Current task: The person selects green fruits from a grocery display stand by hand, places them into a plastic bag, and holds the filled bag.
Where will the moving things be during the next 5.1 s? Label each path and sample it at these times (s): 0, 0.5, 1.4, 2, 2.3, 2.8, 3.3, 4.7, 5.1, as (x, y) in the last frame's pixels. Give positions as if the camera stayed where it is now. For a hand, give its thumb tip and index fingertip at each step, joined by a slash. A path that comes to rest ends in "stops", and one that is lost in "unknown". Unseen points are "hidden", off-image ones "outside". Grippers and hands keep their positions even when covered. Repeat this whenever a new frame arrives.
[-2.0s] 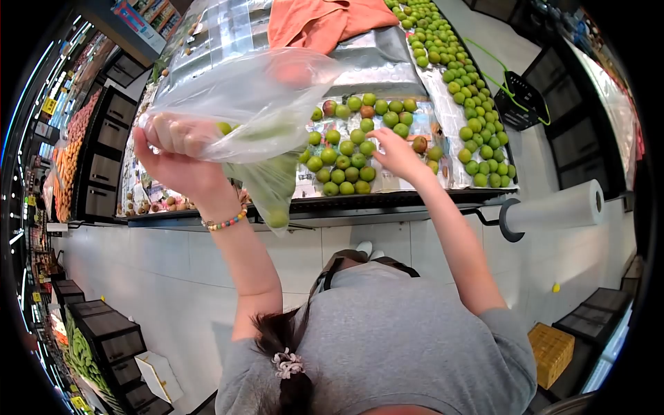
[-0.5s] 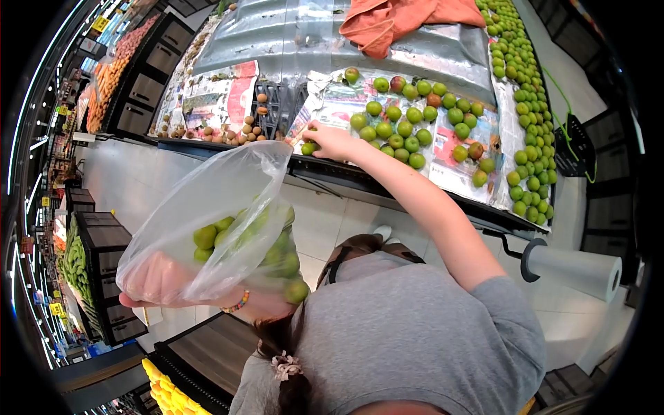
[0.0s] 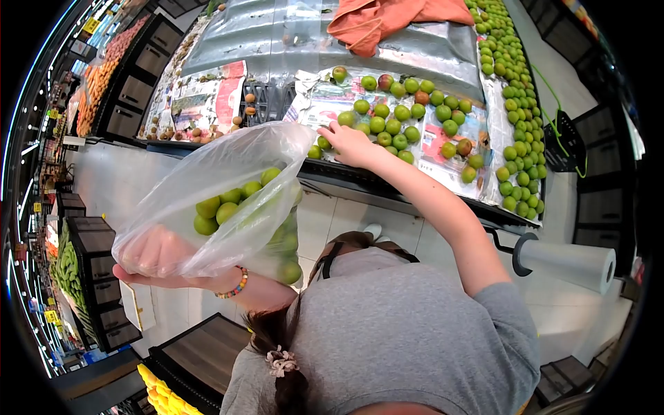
clear plastic bag of green fruits: (223, 207) (227, 198) (279, 168) (262, 173) (268, 161) (292, 152) (285, 157) (330, 163) (320, 154)
round green fruit: (411, 86) (411, 86) (411, 86) (410, 94) (426, 83) (422, 91) (429, 93) hidden hidden
round green fruit: (451, 103) (451, 103) (451, 103) (451, 103) (451, 103) (451, 103) (451, 103) (448, 102) (462, 94)
left hand: (118, 276)/(142, 264) (122, 262)/(147, 254) (153, 205)/(181, 205) (151, 217)/(173, 216) (153, 207)/(175, 208) (159, 190)/(186, 195) (168, 193)/(193, 195) (196, 173)/(226, 188) (194, 172)/(222, 185)
right hand: (338, 152)/(320, 132) (375, 106)/(358, 99) (412, 94)/(408, 77) (406, 102)/(410, 85) (416, 91)/(430, 74) (412, 95)/(427, 91) (436, 87)/(417, 83) (444, 111)/(449, 96) (455, 94)/(458, 87)

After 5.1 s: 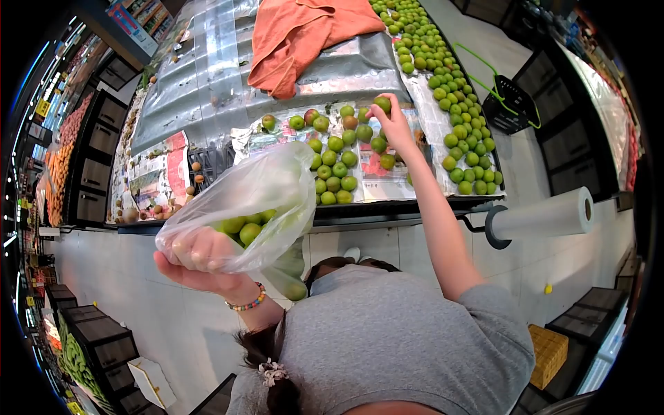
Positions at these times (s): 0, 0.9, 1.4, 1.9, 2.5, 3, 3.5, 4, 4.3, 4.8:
clear plastic bag of green fruits: (249, 216) (271, 223) (274, 228) (282, 228) (282, 233) (252, 238) (253, 235) (243, 231) (239, 231) (228, 238)
round green fruit: hidden hidden (371, 116) (385, 111) hidden hidden hidden hidden hidden hidden
left hand: (153, 258)/(180, 262) (164, 254)/(195, 263) (171, 258)/(195, 264) (181, 252)/(202, 259) (172, 256)/(199, 264) (153, 277)/(176, 279) (152, 270)/(176, 273) (149, 266)/(174, 269) (148, 263)/(172, 266) (145, 269)/(166, 272)
right hand: (375, 108)/(377, 99) (342, 141)/(331, 132) (373, 126)/(372, 110) (379, 119)/(384, 103) (343, 183)/(329, 178) (347, 159)/(337, 137) (337, 156)/(325, 140) (331, 155)/(328, 139) (318, 164)/(312, 150) (307, 161)/(304, 150)

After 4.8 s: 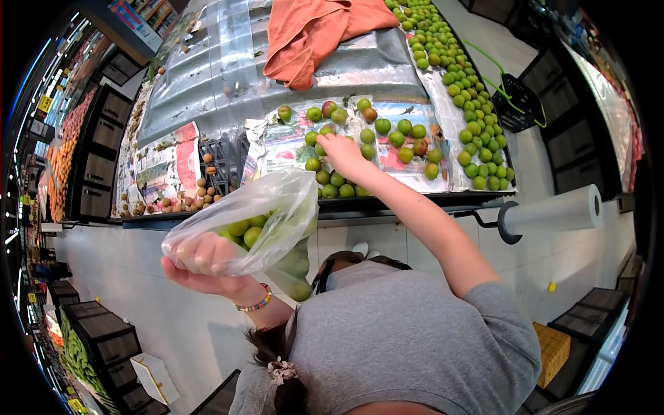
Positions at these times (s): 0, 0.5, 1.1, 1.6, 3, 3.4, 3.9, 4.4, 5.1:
clear plastic bag of green fruits: (255, 228) (269, 217) (289, 216) (274, 211) (573, 341) (594, 283) (599, 186) (584, 113) (533, 32)
pair of green fruits: (322, 148) (324, 143) (356, 150) (296, 212) hidden hidden hidden hidden hidden
left hand: (163, 264)/(186, 266) (171, 242)/(201, 249) (192, 231)/(214, 236) (184, 237)/(208, 241) (583, 317)/(573, 323) (594, 257)/(585, 265) (582, 182)/(578, 180) (574, 111)/(573, 101) (531, 33)/(531, 34)
right hand: (325, 153)/(323, 142) (317, 104)/(286, 142) (354, 162)/(352, 145) (288, 230)/(289, 221) (584, 352)/(579, 352) (613, 290)/(611, 293) (620, 179)/(619, 186) (589, 93)/(591, 99) (533, 12)/(534, 21)

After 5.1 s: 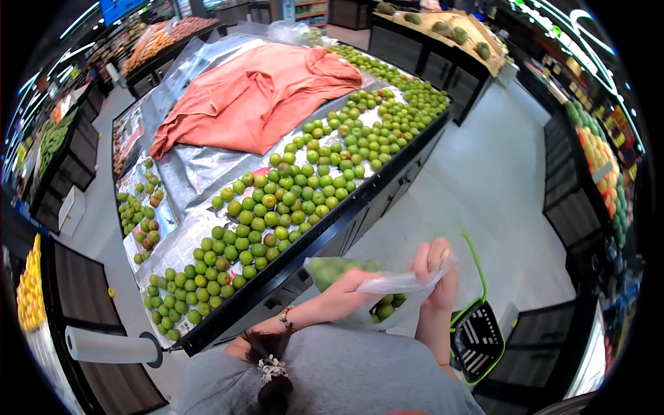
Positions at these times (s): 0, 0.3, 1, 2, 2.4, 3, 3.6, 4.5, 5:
clear plastic bag of green fruits: (376, 290) (392, 204) (310, 225) (285, 159) (306, 140) (347, 90) (362, 83) stops
round green fruit: hidden hidden (317, 140) (290, 147) (309, 118) (371, 87) hidden hidden hidden
round green fruit: hidden hidden hidden hidden hidden (391, 88) (391, 88) (398, 82) (401, 79)
left hand: (381, 290)/(393, 292) (356, 215)/(372, 224) (266, 247)/(298, 257) (251, 172)/(272, 169) (284, 156)/(290, 130) (313, 77)/(328, 74) (338, 67)/(349, 77) (335, 71)/(346, 81) (337, 72)/(349, 82)
right hand: (450, 252)/(432, 274) (441, 170)/(413, 157) (356, 163)/(344, 159) (299, 146)/(286, 139) (313, 121)/(306, 108) (371, 87)/(367, 81) (370, 93)/(359, 83) (385, 98)/(381, 87) (406, 74)/(397, 72)

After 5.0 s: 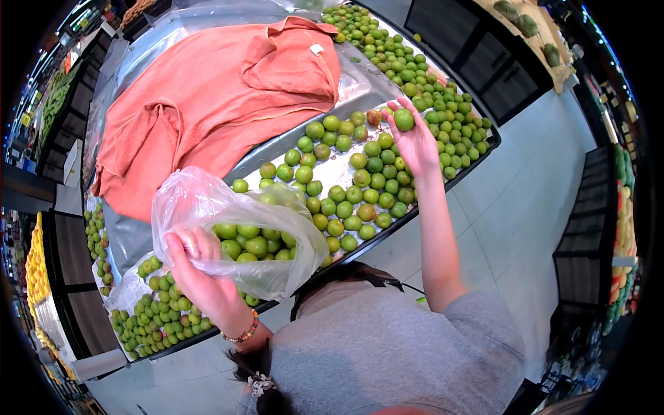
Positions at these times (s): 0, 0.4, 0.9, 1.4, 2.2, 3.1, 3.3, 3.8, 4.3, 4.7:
clear plastic bag of green fruits: (239, 233) (242, 240) (243, 240) (243, 241) (244, 244) (240, 244) (242, 241) (242, 249) stops
round green fruit: (404, 119) (400, 126) (401, 134) hidden hidden hidden hidden hidden hidden hidden
round green fruit: (331, 122) (331, 122) (331, 122) (331, 122) (320, 115) (273, 235) hidden hidden hidden hidden
round green fruit: hidden hidden hidden hidden (310, 193) (310, 193) (310, 193) (313, 187) (323, 172) (325, 182)
right hand: (416, 111)/(399, 101) (387, 130)/(390, 124) (349, 137)/(346, 116) (338, 151)/(330, 128) (322, 118)/(322, 104) (281, 240)/(260, 214) (325, 203)/(304, 186) (315, 197)/(318, 182) (324, 182)/(325, 168) (344, 199)/(341, 184)

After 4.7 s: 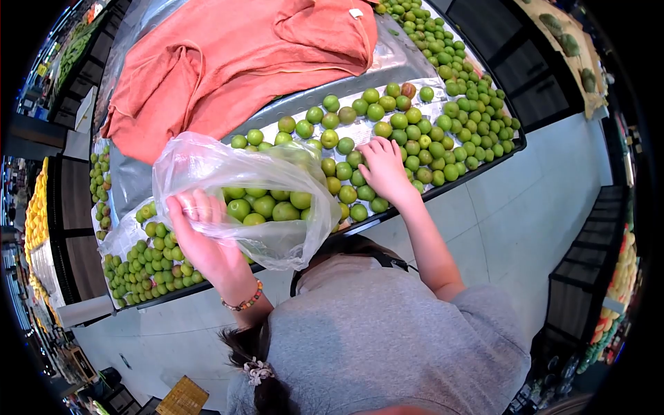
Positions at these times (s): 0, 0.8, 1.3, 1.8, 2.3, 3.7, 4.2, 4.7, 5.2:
clear plastic bag of green fruits: (247, 200) (250, 199) (258, 196) (265, 201) (278, 196) (271, 194) (277, 195) (269, 193) (246, 187)
round green fruit: hidden hidden hidden hidden hidden hidden (451, 159) (442, 145) (243, 196)
left hand: (168, 197)/(191, 220) (172, 190)/(194, 214) (181, 189)/(205, 218) (184, 185)/(205, 214) (196, 177)/(218, 208) (188, 183)/(209, 207) (194, 181)/(213, 207) (196, 177)/(211, 202) (187, 176)/(201, 204)
right hand: (362, 167)/(361, 150) (392, 124)/(378, 98) (287, 206)/(272, 179) (458, 129)/(447, 110) (449, 116)/(466, 99) (430, 187)/(430, 168) (439, 171)/(450, 153) (436, 150)/(450, 137) (264, 207)/(245, 179)

